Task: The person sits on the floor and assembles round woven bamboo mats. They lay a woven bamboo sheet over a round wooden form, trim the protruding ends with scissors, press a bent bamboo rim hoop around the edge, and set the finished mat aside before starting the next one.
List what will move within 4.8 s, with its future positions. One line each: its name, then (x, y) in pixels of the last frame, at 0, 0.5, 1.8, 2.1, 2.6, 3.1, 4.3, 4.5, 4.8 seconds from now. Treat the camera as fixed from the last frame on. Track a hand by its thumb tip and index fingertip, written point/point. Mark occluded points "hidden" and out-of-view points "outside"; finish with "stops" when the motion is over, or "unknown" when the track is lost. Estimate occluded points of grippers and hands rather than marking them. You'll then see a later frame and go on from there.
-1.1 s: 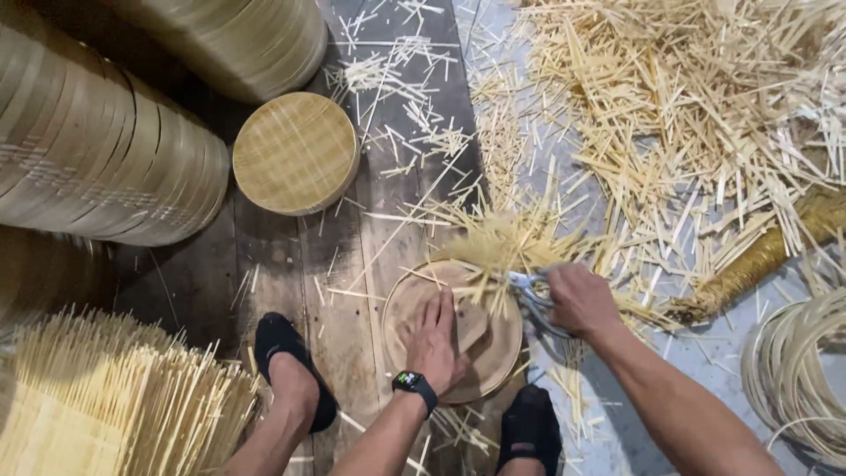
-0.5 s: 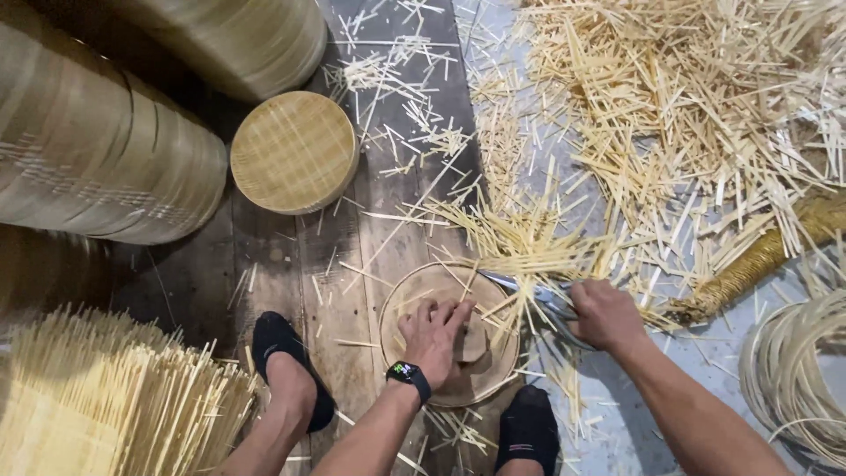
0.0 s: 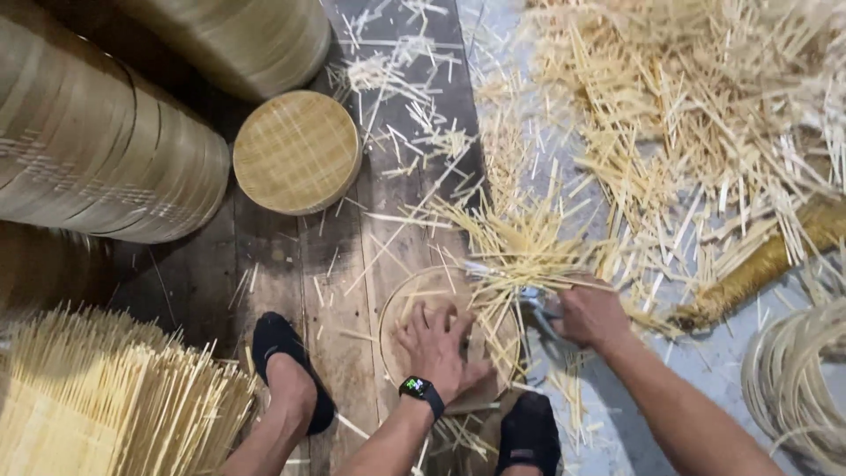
metal scissors with grey handles: (535, 297) (539, 290) (604, 284) stops
round wooden form with handle: (449, 337) (446, 342) (446, 352) (449, 353) (447, 351) (455, 340) (494, 313) (494, 304) (512, 363)
round rimmed woven bamboo mat: (449, 338) (446, 343) (445, 351) (448, 352) (445, 354) (454, 345) (491, 308) (483, 297) (437, 290)
left hand: (492, 372)/(472, 310) (467, 384)/(475, 337) (472, 283)/(467, 275) (452, 278)/(449, 274) (397, 312)/(389, 314) (409, 378)/(421, 380) (476, 328)/(469, 299) (473, 310)/(467, 283) (413, 276)/(405, 248)
right hand: (554, 313)/(559, 289) (547, 307)/(562, 288) (510, 337)/(517, 338) (511, 341)/(522, 345) (510, 360)/(518, 363) (515, 368)/(509, 373) (485, 330)/(498, 315) (494, 326)/(505, 314) (553, 371)/(529, 343)

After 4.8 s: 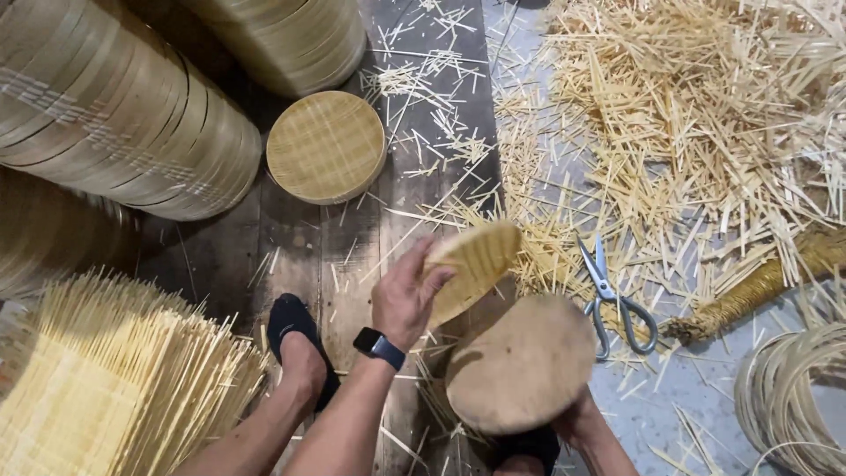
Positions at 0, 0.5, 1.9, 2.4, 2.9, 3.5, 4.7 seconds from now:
round wooden form with handle: (521, 364) (486, 331) hidden hidden hidden (461, 302) hidden
round rimmed woven bamboo mat: (463, 274) (409, 290) (328, 139) (317, 135) stops
square woven bamboo sheet: (77, 393) (77, 393) (77, 393) (77, 393) (77, 393) (74, 398) (456, 307)
left hand: (439, 264)/(432, 241) (344, 239)/(349, 240) (341, 216)/(353, 200) (337, 201)/(341, 185) (197, 375)/(130, 308) outside (460, 395)/(464, 372)
right hand: (560, 371)/(538, 347) (535, 360)/(511, 349) unknown

